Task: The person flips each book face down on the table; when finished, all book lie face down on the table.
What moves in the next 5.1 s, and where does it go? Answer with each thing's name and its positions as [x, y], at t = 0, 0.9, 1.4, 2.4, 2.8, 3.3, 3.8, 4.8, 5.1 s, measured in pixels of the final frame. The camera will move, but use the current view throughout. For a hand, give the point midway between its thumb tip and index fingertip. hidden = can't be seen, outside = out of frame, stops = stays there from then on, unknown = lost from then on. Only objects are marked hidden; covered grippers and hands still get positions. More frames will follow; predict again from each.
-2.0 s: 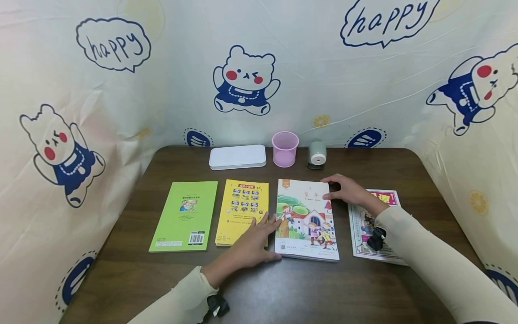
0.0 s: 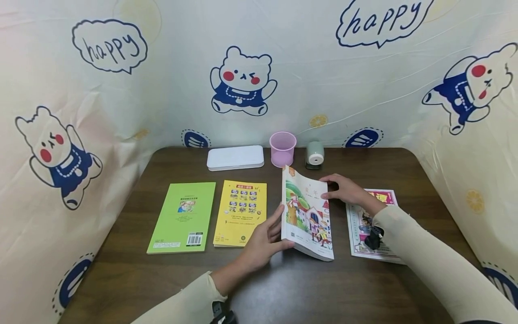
thick white book with colorful illustrated cover: [307, 213] [304, 213] [302, 211] [291, 205] [284, 204] [287, 201] [293, 204] [305, 214] [308, 217]
left hand: [282, 222] [281, 221] [283, 222] [285, 223] [287, 225] [293, 225] [291, 229] [293, 243] [293, 247]
right hand: [313, 188] [300, 182] [288, 173] [274, 157] [276, 156] [283, 158] [285, 160] [294, 172] [304, 175]

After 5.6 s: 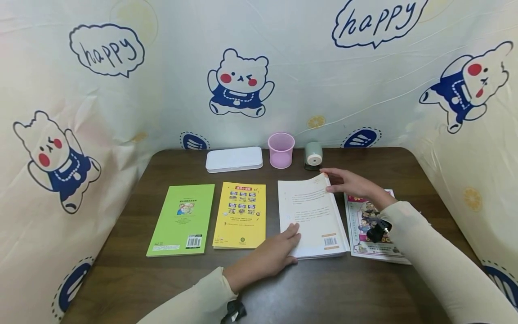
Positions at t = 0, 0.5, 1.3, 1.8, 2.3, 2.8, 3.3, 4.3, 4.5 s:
right hand: [316, 179] [322, 183] [313, 186] [313, 186] [322, 186] [334, 186] [348, 189] [367, 192] [368, 193]

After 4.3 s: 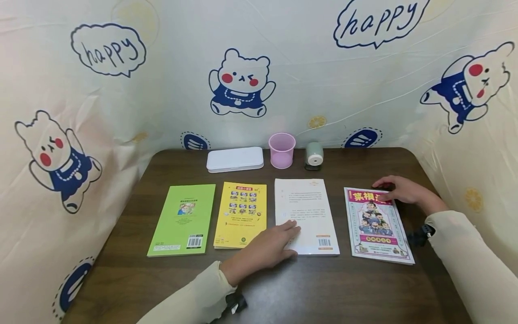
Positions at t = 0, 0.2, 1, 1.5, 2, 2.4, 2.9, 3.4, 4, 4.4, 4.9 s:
pale blue book with magenta title banner: [376, 224] [376, 224] [376, 224] [376, 224] [376, 224] [377, 224] [379, 223] [377, 222] [374, 216] [370, 211] [362, 204]
left hand: [292, 242] [299, 240] [349, 246] [357, 243] [353, 243] [354, 242] [361, 240] [363, 234] [365, 225] [366, 218] [367, 214]
right hand: [368, 192] [369, 193] [370, 194] [370, 195] [370, 195] [370, 195] [369, 194] [365, 192] [358, 187] [353, 182] [346, 177]

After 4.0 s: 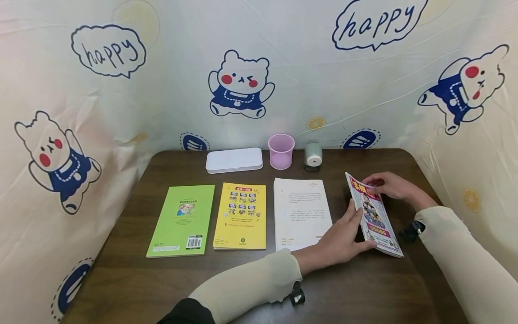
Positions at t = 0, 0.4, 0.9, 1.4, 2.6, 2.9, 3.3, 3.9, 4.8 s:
pale blue book with magenta title banner: [373, 216] [368, 211] [361, 205] [355, 200] [348, 198] [350, 199] [355, 200] [364, 202] [368, 205]
left hand: [363, 225] [365, 218] [365, 214] [365, 212] [363, 211] [356, 218] [351, 224] [358, 227] [360, 230]
right hand: [357, 188] [351, 183] [345, 177] [340, 169] [343, 159] [345, 160] [349, 160] [358, 161] [364, 164]

